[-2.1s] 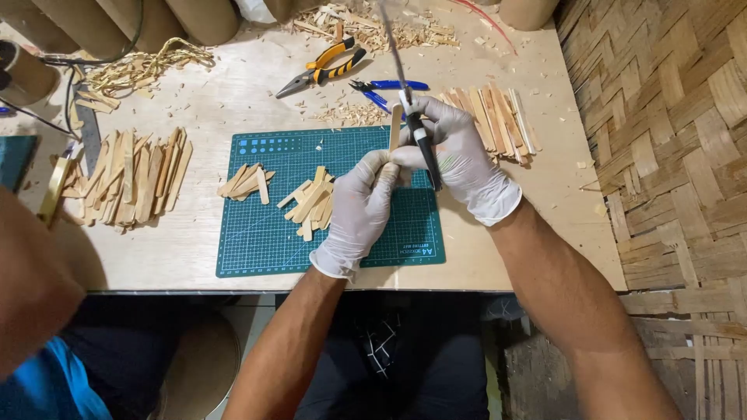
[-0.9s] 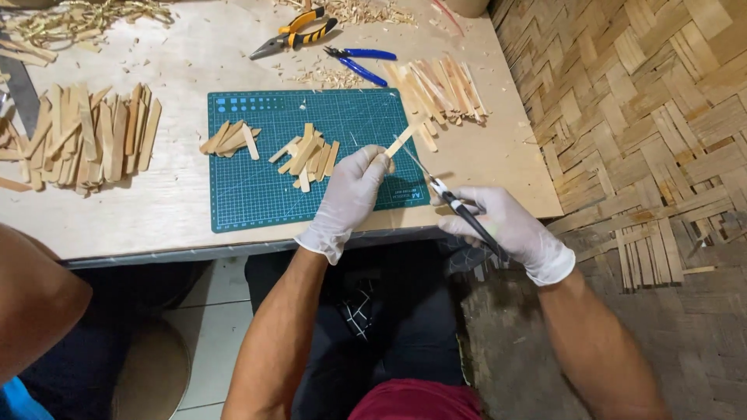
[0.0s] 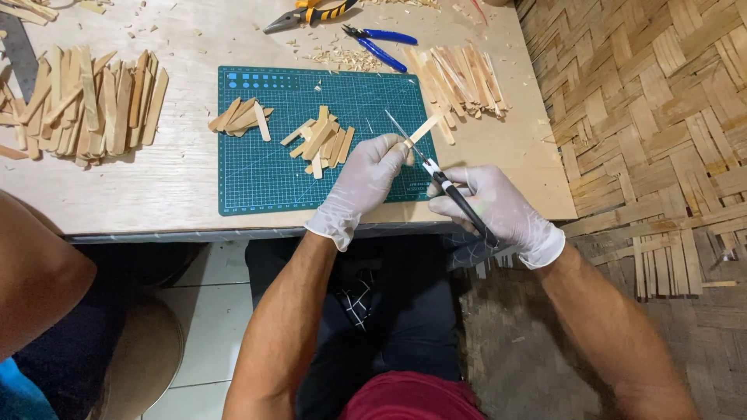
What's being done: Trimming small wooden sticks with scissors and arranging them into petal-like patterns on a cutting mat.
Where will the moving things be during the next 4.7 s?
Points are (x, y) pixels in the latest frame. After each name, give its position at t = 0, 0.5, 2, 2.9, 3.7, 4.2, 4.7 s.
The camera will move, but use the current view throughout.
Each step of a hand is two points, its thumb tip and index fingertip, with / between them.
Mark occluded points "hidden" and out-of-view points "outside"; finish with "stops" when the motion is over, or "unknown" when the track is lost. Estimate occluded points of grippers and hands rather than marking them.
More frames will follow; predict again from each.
black and white scissors: (435, 174) (430, 167) (432, 161) (432, 76) (374, 62) (425, 58) (408, 66)
pale wooden stick: (421, 131) (422, 132) (421, 134) (380, 78) (380, 78) (409, 82) (416, 102)
short wooden stick piece: hidden hidden hidden (413, 150) (402, 148) (408, 121) hidden
left hand: (404, 149)/(414, 161) (407, 152)/(412, 166) (404, 153)/(409, 161) (409, 152)/(421, 160) (407, 149)/(406, 151) (414, 125)/(403, 117) (402, 120)/(394, 107)
right hand: (430, 207)/(428, 196) (416, 198)/(421, 199) (429, 190)/(442, 197) (424, 105)/(426, 77) (375, 78)/(383, 51) (419, 84)/(404, 42) (423, 101)/(391, 56)

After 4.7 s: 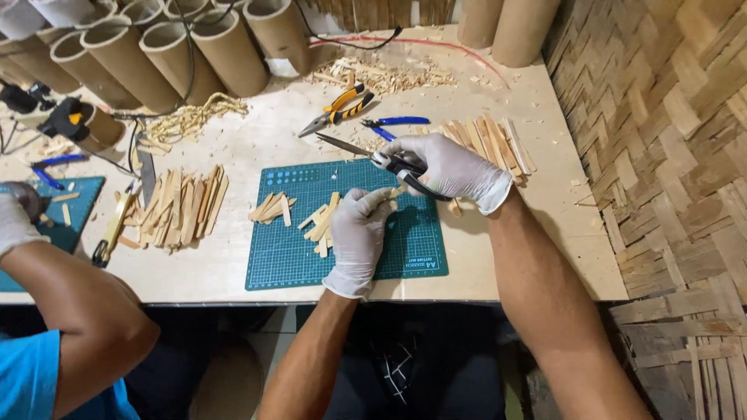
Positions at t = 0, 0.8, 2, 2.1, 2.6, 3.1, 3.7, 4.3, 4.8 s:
pale wooden stick: (398, 191) (393, 191) (398, 188) (397, 188) (396, 190) (386, 188) (376, 187) (379, 187) (391, 194)
left hand: (401, 202)/(392, 191) (402, 202)/(395, 199) (400, 201)/(396, 193) (400, 200)/(396, 193) (399, 201)/(396, 197) (396, 192)/(391, 182) (388, 189)/(384, 181) (393, 191)/(387, 189) (399, 199)/(394, 196)
right hand: (403, 190)/(373, 155) (397, 192)/(371, 159) (398, 195)/(377, 160) (397, 196)/(378, 162) (395, 196)/(378, 162) (391, 193)/(381, 159) stops

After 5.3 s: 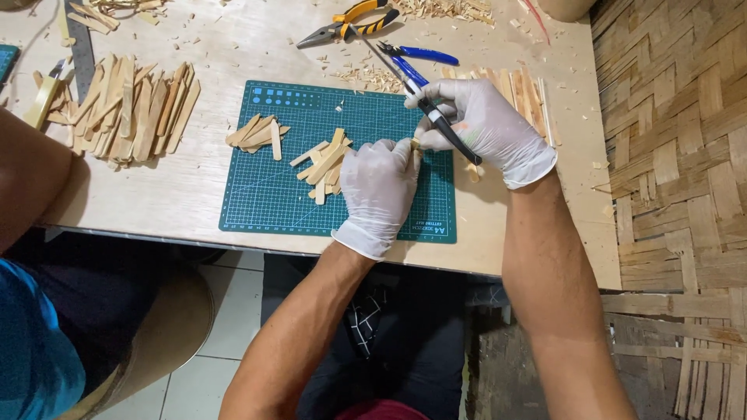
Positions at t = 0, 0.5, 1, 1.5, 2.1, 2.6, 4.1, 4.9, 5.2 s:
black and white scissors: (423, 103) (418, 105) (435, 97) (432, 91) (456, 87) (438, 93) (458, 79) (439, 106) (437, 114)
pale wooden stick: (414, 142) (416, 139) (421, 137) (423, 136) (434, 139) (429, 135) (437, 123) (379, 89) (386, 96)
left hand: (416, 144)/(406, 154) (414, 149)/(412, 142) (411, 143)/(409, 137) (322, 156)/(317, 161) (439, 151)/(431, 139) (430, 142)/(426, 133) (439, 134)/(444, 141) (379, 91)/(389, 86) (387, 90)/(398, 87)
right hand: (413, 144)/(405, 109) (410, 146)/(403, 102) (417, 133)/(411, 93) (424, 128)/(416, 90) (436, 145)/(432, 97) (426, 138)/(423, 91) (436, 123)/(430, 81) (436, 147)/(424, 129) (432, 151)/(420, 124)

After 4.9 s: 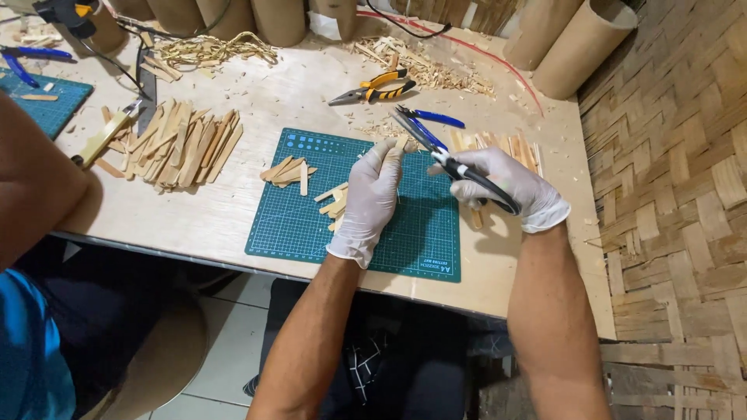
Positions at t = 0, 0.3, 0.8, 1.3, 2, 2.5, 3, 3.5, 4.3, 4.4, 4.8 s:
black and white scissors: (449, 163) (448, 169) (448, 170) (446, 172) (443, 173) (440, 171) (470, 138) (540, 132) (577, 141) (577, 140) (565, 146)
pale wooden stick: (399, 146) (406, 152) (409, 156) (407, 157) (415, 163) (411, 162) (410, 153) (427, 164) hidden hidden hidden
left hand: (400, 148)/(408, 144) (406, 147)/(416, 146) (410, 150)/(419, 150) (407, 153)/(420, 166) (415, 165)/(425, 179) (411, 166)/(423, 179) (408, 154)/(423, 159) (425, 168)/(432, 163) (359, 184)/(356, 179) (355, 176)/(352, 174) (437, 163)/(438, 160)
right hand: (446, 196)/(436, 181) (442, 199)/(433, 177) (446, 205)/(435, 174) (447, 207)/(437, 175) (442, 206)/(432, 180) (437, 203)/(428, 178) (455, 169)/(459, 148) (528, 154)/(535, 137) (564, 159)/(571, 147) (566, 160)/(570, 146) (561, 172)/(562, 152)

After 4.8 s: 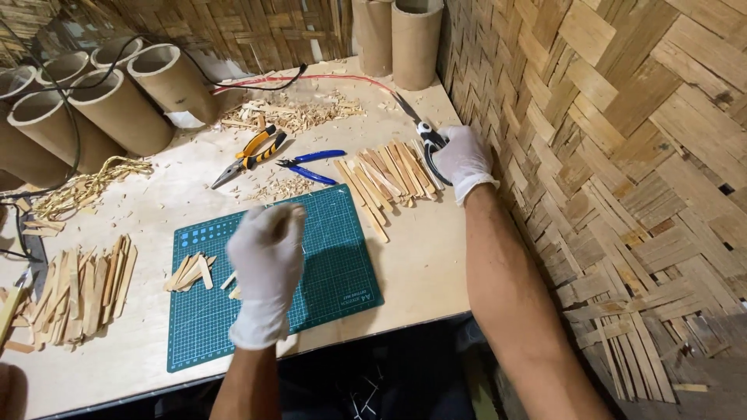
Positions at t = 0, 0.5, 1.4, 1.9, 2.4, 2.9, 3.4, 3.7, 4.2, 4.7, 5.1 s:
black and white scissors: (427, 133) (430, 136) (410, 116) (419, 114) (427, 132) (409, 139) (401, 136) (404, 134) (408, 146) (392, 153) (401, 145)
short wooden stick piece: (298, 212) (317, 185) (322, 200) (326, 198) (329, 201) (332, 204) stops
left hand: (297, 210)/(297, 207) (325, 185)/(319, 173) (332, 190)/(321, 178) (327, 189)/(324, 187) (330, 193)/(329, 192) stops
right hand: (434, 157)/(430, 138) (432, 153)/(434, 140) (389, 155)/(400, 119) (401, 147)/(412, 115) (424, 151)/(428, 142) (407, 165)/(412, 150) (392, 162)/(402, 139) (396, 165)/(403, 139) (403, 174)/(407, 152) (395, 174)/(399, 153) (406, 167)/(408, 150)

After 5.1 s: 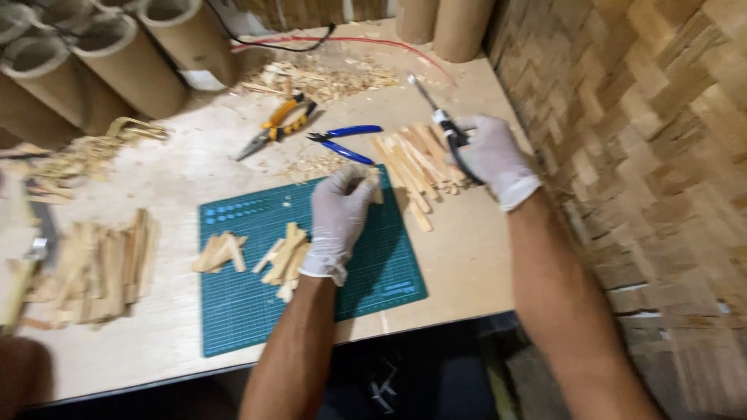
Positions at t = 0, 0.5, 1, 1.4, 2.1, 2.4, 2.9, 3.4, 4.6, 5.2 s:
black and white scissors: (446, 124) (389, 135) (397, 134) (386, 142) (399, 128) (398, 129) (391, 133) (372, 147) (370, 149) (388, 132)
short wooden stick piece: (376, 187) (369, 171) (362, 175) (371, 179) (382, 183) (378, 181) (377, 182) (353, 166) (361, 164) (365, 180)
brown wooden stick: hidden (368, 149) (361, 172) (376, 176) (383, 162) (383, 161) (379, 163) (330, 143) (342, 140) (357, 154)
left hand: (374, 179)/(374, 177) (373, 162)/(369, 156) (358, 158)/(358, 162) (378, 169)/(374, 168) (385, 187)/(379, 179) (382, 185)/(379, 173) (382, 187)/(378, 171) (353, 164)/(352, 161) (380, 161)/(365, 153) (369, 176)/(365, 166)
right hand: (449, 149)/(452, 129) (381, 170)/(383, 129) (378, 166)/(382, 122) (368, 173)/(380, 130) (386, 157)/(385, 122) (385, 161)/(384, 122) (378, 166)/(381, 129) (364, 182)/(369, 135) (362, 169)/(375, 128) (376, 162)/(384, 123)

